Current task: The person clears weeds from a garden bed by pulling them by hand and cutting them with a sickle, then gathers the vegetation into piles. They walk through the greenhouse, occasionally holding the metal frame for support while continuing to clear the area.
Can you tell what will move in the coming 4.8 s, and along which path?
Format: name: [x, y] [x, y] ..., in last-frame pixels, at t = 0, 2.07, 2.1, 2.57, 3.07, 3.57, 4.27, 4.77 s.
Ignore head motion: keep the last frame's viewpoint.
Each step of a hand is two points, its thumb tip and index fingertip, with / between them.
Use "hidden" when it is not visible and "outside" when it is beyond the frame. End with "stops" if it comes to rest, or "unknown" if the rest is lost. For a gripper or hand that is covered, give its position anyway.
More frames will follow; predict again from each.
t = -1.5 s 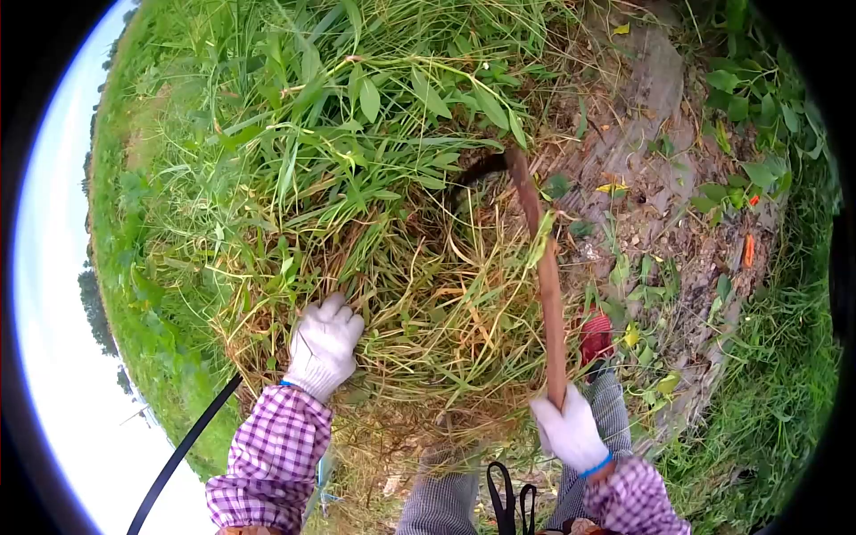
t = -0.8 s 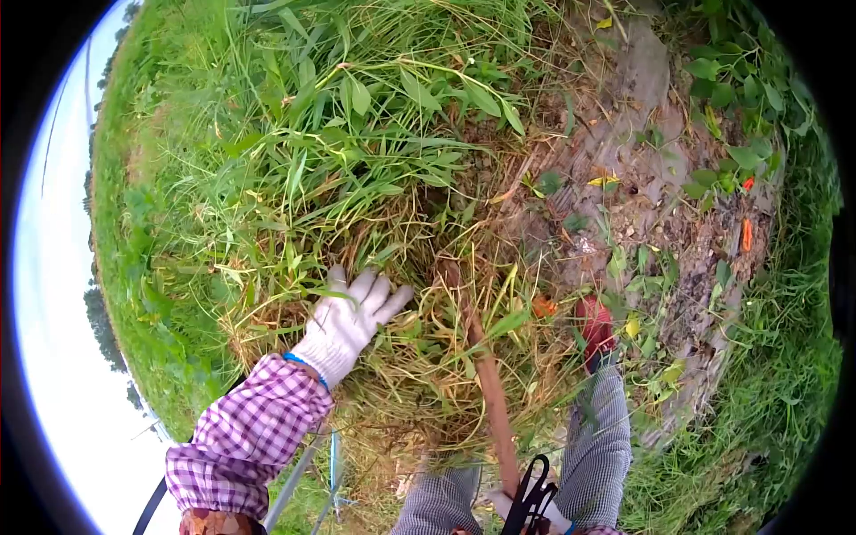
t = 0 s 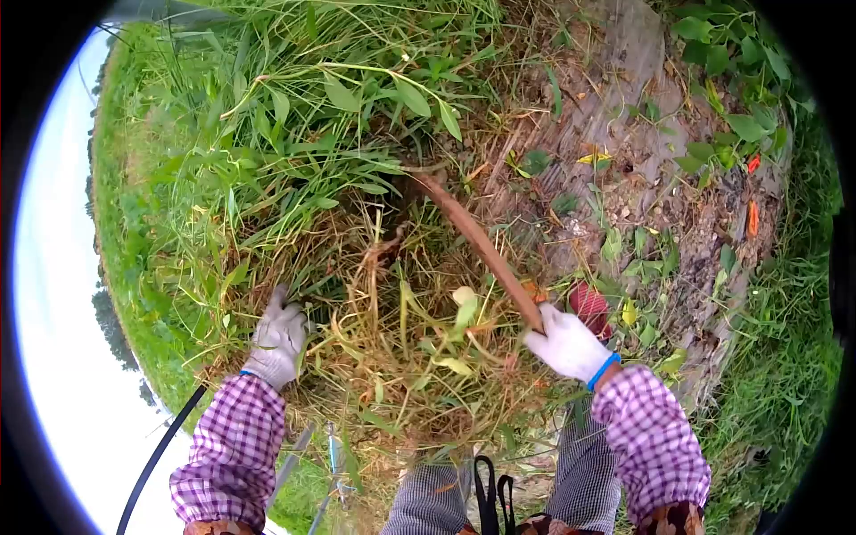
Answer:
wooden-handled sickle: [479, 243] [460, 486] [457, 480] [429, 471] outside [432, 488] outside outside
large bundle of green and dry weeds: [354, 274] [342, 278] [339, 279] [323, 340] [352, 390] [350, 382] [354, 355] outside
left hand: [296, 309]/[287, 283] [348, 355]/[345, 322] [342, 356]/[344, 330] [310, 381]/[312, 377] [384, 439]/[387, 424] [416, 441]/[422, 436] [378, 435]/[374, 430] outside
right hand: [530, 340]/[549, 333] outside outside [426, 513]/[435, 517] outside [420, 492]/[430, 504] outside outside

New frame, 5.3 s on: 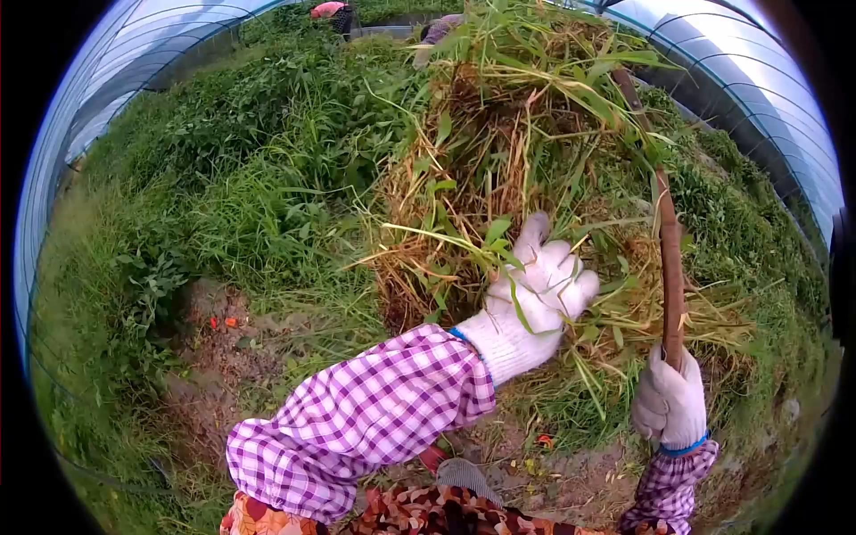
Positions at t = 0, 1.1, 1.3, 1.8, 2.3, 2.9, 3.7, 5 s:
wooden-handled sickle: [669, 227] [297, 336] [252, 440] [211, 485] [273, 530] [296, 532] [285, 452] hidden
bunch of long green grass: hidden [216, 528] [216, 528] [216, 528] [216, 528] outside outside [192, 313]
left hand: [573, 293]/[579, 249] outside outside outside [246, 530]/outside outside outside [263, 400]/[255, 389]
right hand: [654, 359]/[653, 362] [359, 395]/[367, 392] [293, 465]/[299, 462] [233, 505]/[239, 507] outside outside [323, 477]/[329, 483] [415, 478]/[411, 480]

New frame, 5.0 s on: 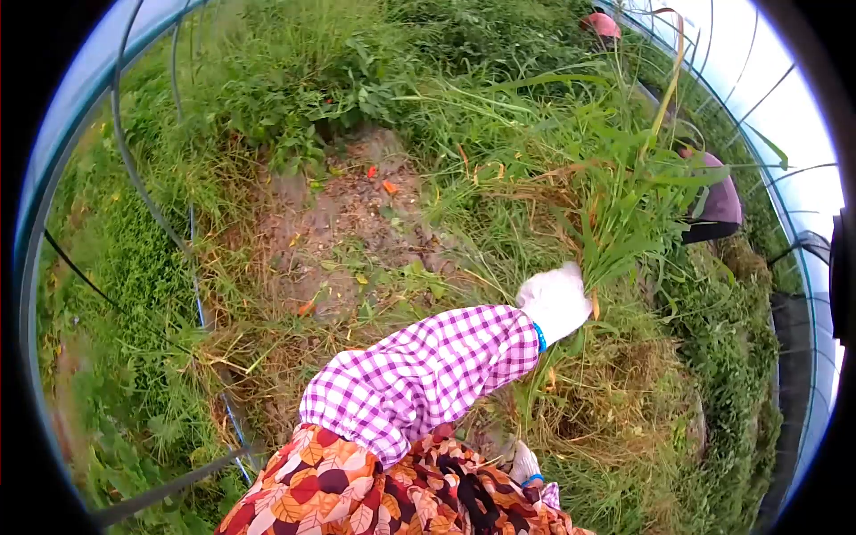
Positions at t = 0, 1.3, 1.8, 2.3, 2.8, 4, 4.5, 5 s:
wooden-handled sickle: hidden [605, 401] [424, 378] [411, 361] [639, 364] [288, 446] [372, 289] [466, 340]
orange pepper: [354, 349] [354, 349] [354, 349] [354, 349] [354, 349] [256, 445] [277, 456] [277, 456]
left hand: [589, 294]/[569, 279] outside unknown
right hand: [523, 433]/[514, 433] [592, 438]/[593, 443] [481, 413]/[487, 408] [463, 358]/[467, 358] [630, 394]/[636, 396] [336, 469]/[346, 464] [375, 340]/[389, 344] [501, 382]/[510, 379]

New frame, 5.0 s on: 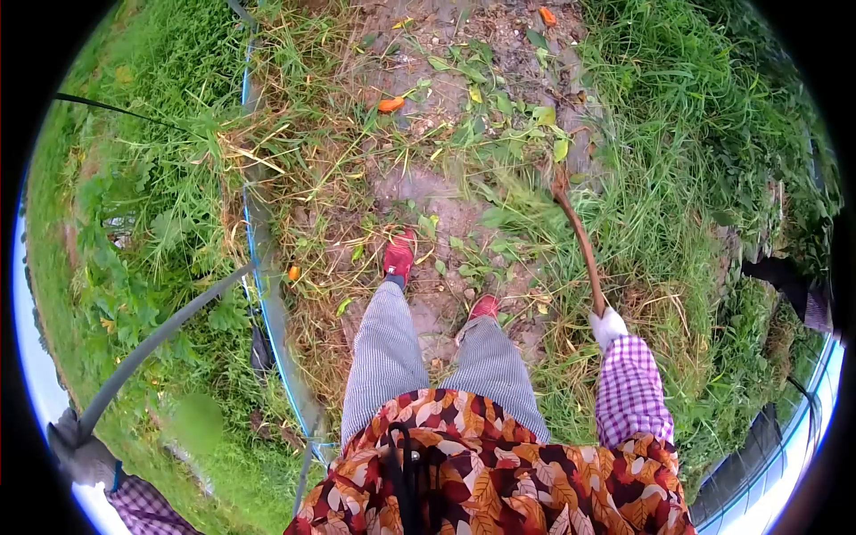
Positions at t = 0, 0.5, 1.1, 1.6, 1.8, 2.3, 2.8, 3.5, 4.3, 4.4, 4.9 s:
wooden-handled sickle: [583, 241] [646, 341] [679, 313] [700, 176] [618, 109] outside outside [243, 46] [187, 6] outside outside
right hand: [593, 316]/[601, 317] [630, 385]/[631, 394] [656, 353]/[652, 367] [667, 285]/[668, 291] [635, 221]/[641, 231] [473, 50]/[490, 65] outside [279, 36]/[286, 36] [229, 15]/[248, 10] [258, 1]/[278, 1] outside

